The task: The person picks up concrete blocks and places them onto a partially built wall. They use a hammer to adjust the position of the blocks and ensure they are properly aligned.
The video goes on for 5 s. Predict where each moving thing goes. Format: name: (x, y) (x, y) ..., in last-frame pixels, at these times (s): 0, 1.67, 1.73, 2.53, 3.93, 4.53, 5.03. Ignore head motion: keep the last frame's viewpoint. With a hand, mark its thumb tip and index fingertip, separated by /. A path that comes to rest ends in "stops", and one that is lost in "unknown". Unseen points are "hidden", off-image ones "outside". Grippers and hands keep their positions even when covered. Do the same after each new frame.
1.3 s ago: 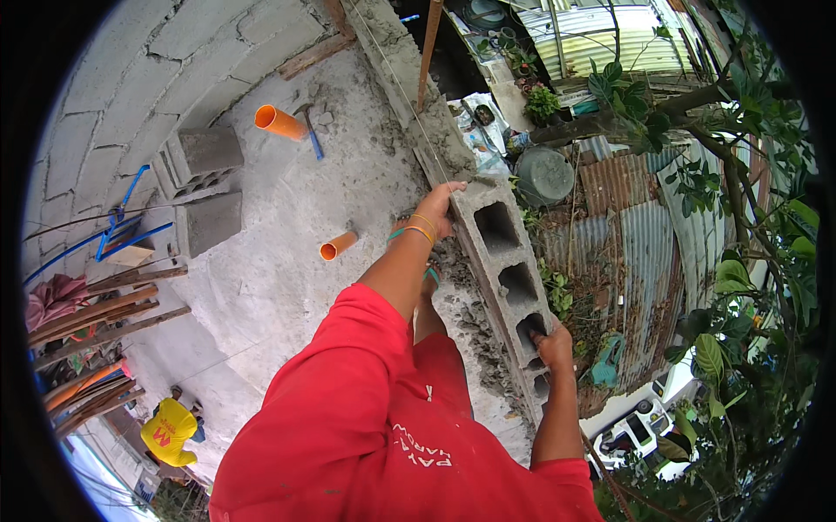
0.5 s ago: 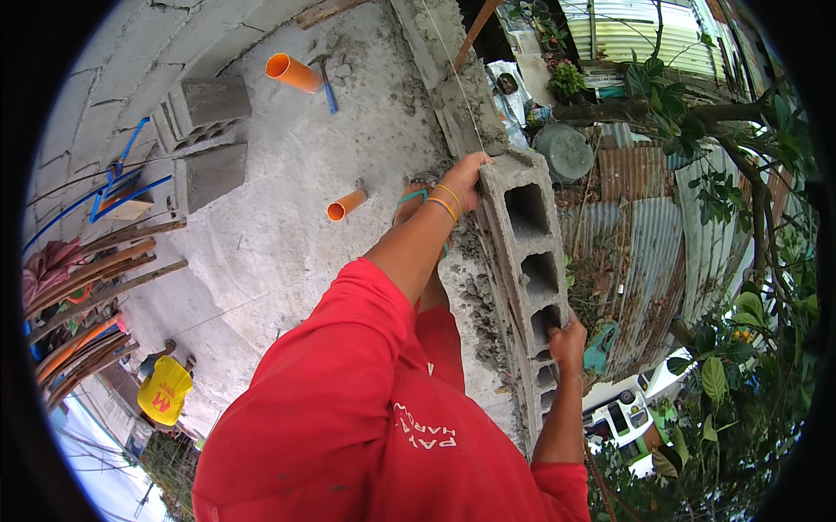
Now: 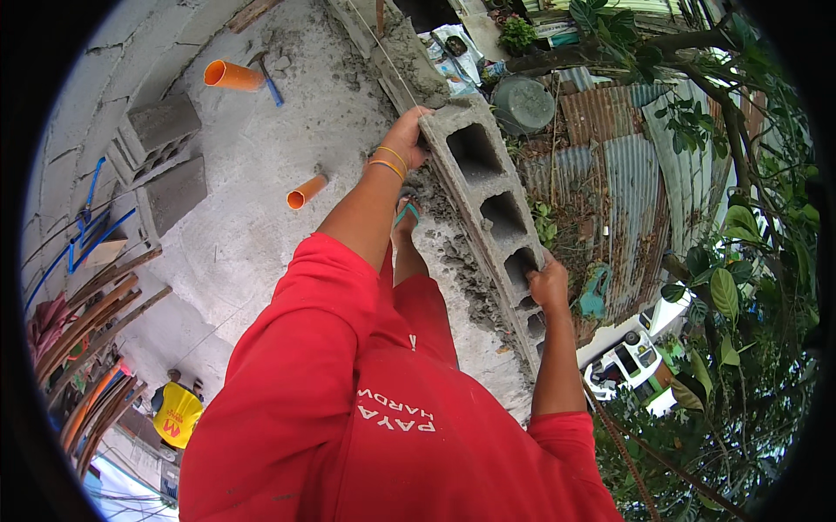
left hand: (430, 108)/(443, 116) (344, 166)/(347, 165) (318, 205)/(320, 201) (241, 339)/(239, 338) (174, 268)/(178, 264) (272, 343)/(280, 343) (254, 346)/(262, 342)
right hand: (530, 272)/(533, 246) (522, 254)/(538, 224) (525, 250)/(541, 223) (488, 176)/(507, 150) (147, 216)/(146, 204) (186, 203)/(190, 198) (178, 203)/(179, 199)

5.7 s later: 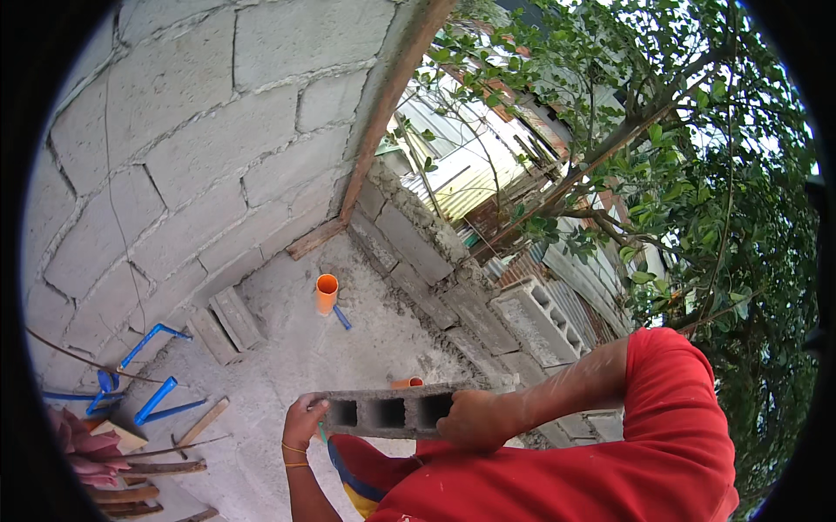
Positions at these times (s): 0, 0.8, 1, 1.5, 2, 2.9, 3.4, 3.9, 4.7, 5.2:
gray hollow concrete block: (385, 412) (528, 340) (586, 274) (744, 136) (746, 90) (642, 141) (586, 158) (527, 204) (497, 220) (484, 229)
left hand: (325, 405)/(319, 395) (464, 347)/(488, 348) (512, 251)/(528, 246) (710, 73)/(701, 61) (714, 21)/(711, 25) (602, 98)/(603, 104) (546, 144)/(541, 146) (488, 193)/(483, 205) (451, 218)/(454, 223) (443, 236)/(442, 238)
right hand: (470, 443)/(462, 429) (595, 377)/(596, 367) (648, 342)/(652, 334) (751, 247)/(765, 229) (785, 148)/(783, 123) (702, 119)/(697, 130) (619, 179)/(609, 175) (554, 210)/(556, 213) (520, 219)/(517, 219) (500, 233)/(498, 233)

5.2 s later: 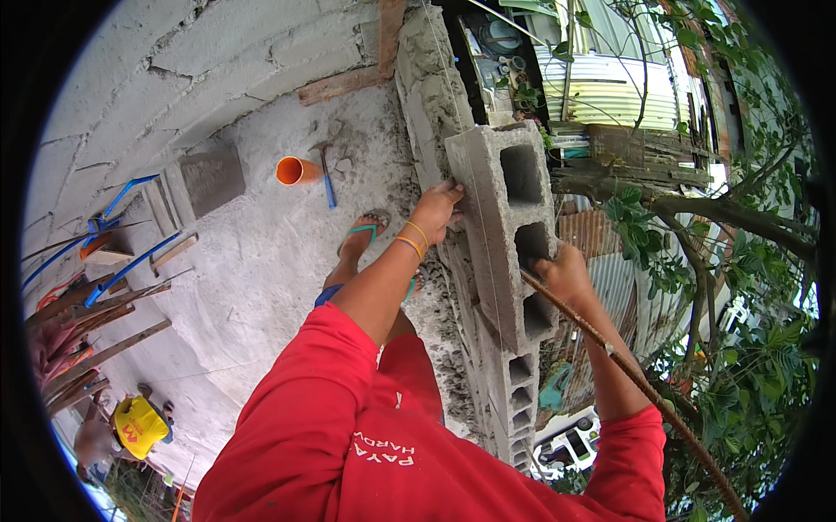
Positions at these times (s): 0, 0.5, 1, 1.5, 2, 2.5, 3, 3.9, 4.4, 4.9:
gray hollow concrete block: (509, 238) (499, 235) stops
left hand: (459, 186)/(463, 184) (426, 161)/(425, 164) (440, 172)/(443, 173) (436, 208)/(437, 204) (420, 148)/(418, 146) (439, 156)/(466, 159) (438, 157)/(465, 161) (440, 157)/(466, 161) (437, 211)/(441, 225) (450, 238)/(478, 240)
right hand: (535, 261)/(537, 252) (522, 256)/(527, 248) (522, 257)/(527, 249) (519, 254)/(525, 253) (518, 254)/(523, 247) (512, 253)/(519, 251) (515, 308)/(524, 284) (525, 309)/(525, 288) (515, 300)/(523, 292) (515, 296)/(528, 302)

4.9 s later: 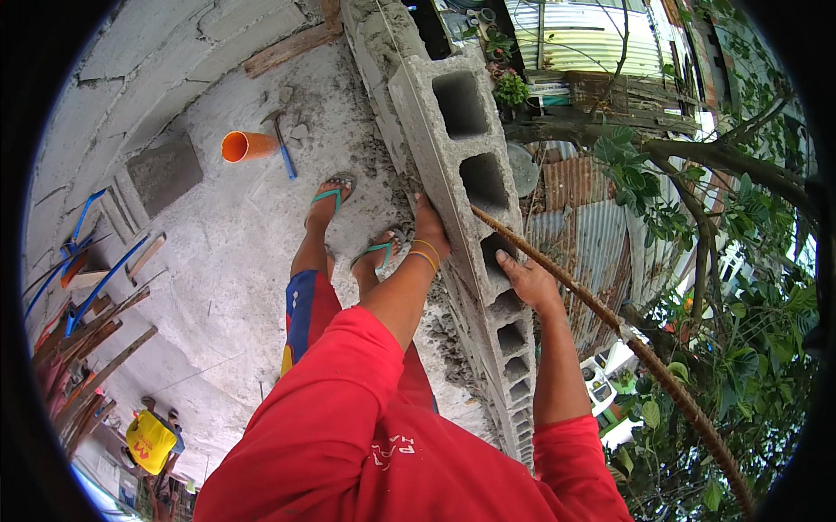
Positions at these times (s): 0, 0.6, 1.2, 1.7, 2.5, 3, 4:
left hand: (417, 192)/(450, 191) (419, 190)/(447, 187) (381, 69)/(409, 82) (404, 71)/(421, 74) (383, 102)/(381, 115) (308, 216)/(314, 216) (221, 365)/(223, 355)
right hand: (496, 252)/(514, 258) (496, 260)/(508, 242) (496, 261)/(506, 244) (494, 254)/(506, 249) (496, 261)/(510, 249) (496, 253)/(504, 244) (516, 267)/(527, 254)

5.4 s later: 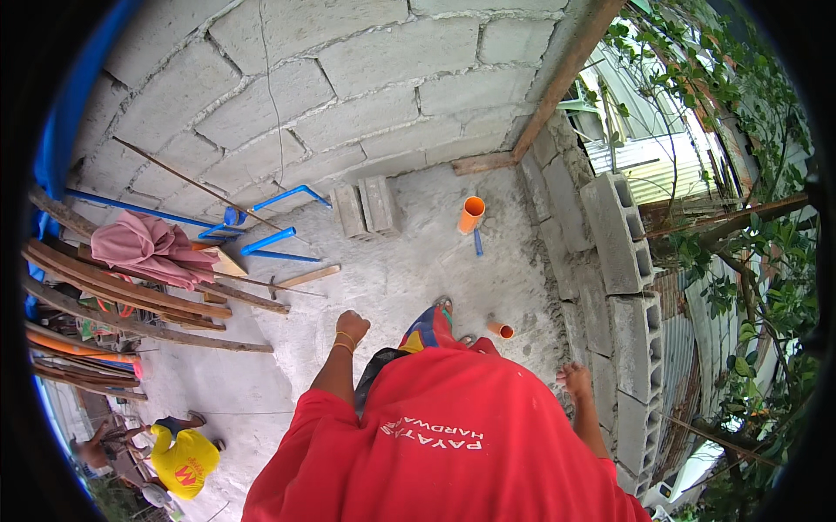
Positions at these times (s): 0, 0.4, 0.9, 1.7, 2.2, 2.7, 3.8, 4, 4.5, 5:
gray hollow concrete block: (380, 205) (380, 205) (380, 205) (380, 213) (385, 221) (387, 225) (492, 280) (511, 269) (513, 236) (533, 169)
left hand: (363, 326)/(356, 321) (341, 320)/(335, 317) (377, 215)/(370, 205) (384, 192)/(367, 185) (397, 209)/(388, 194) (397, 228)/(388, 213) (467, 257)/(467, 255) (465, 255)/(463, 242) (510, 212)/(500, 208) (534, 141)/(523, 130)
right hand: (566, 366)/(561, 370) (538, 397)/(536, 397) (493, 384)/(495, 391) (434, 344)/(439, 346) (424, 307)/(426, 310) (429, 287)/(422, 293) (524, 273)/(516, 279) (519, 251)/(527, 261) (541, 217)/(543, 220) (553, 198)/(556, 187)

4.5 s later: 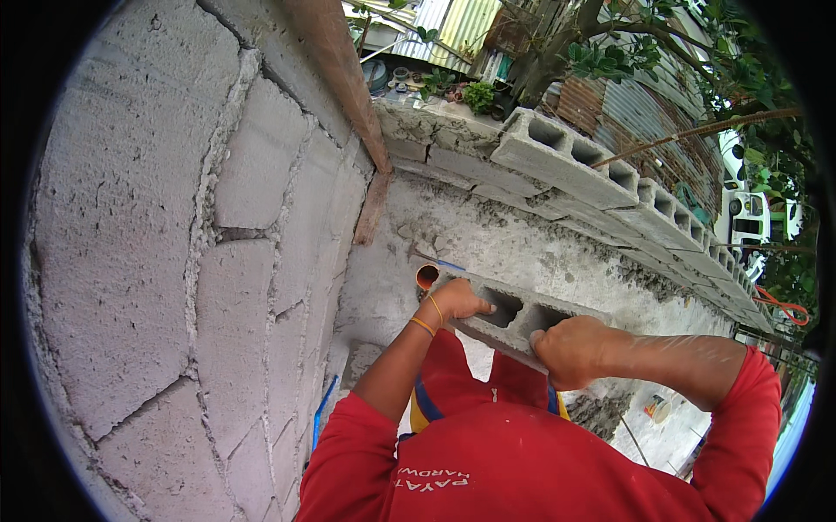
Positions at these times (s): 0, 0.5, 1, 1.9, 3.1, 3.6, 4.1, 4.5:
gray hollow concrete block: (512, 317) (454, 223) (421, 158) (464, 237) (458, 311) (458, 313) (455, 313) (466, 317)
blue-handled claw hammer: (441, 261) (441, 261) (441, 261) (441, 261) (441, 261) (441, 261) (461, 279) (479, 296)
left hand: (489, 310)/(470, 301) (421, 215)/(397, 216) (384, 164)/(360, 171) (439, 230)/(422, 230) (450, 320)/(443, 327) (451, 321)/(446, 330) (454, 320)/(447, 327) (468, 327)/(466, 335)
right hand: (560, 373)/(555, 351) (522, 279)/(511, 261) (477, 201)/(472, 191) (525, 287)/(519, 276) (497, 309)/(493, 306) (466, 274)/(469, 271) (451, 254)/(452, 244) (504, 299)/(510, 304)

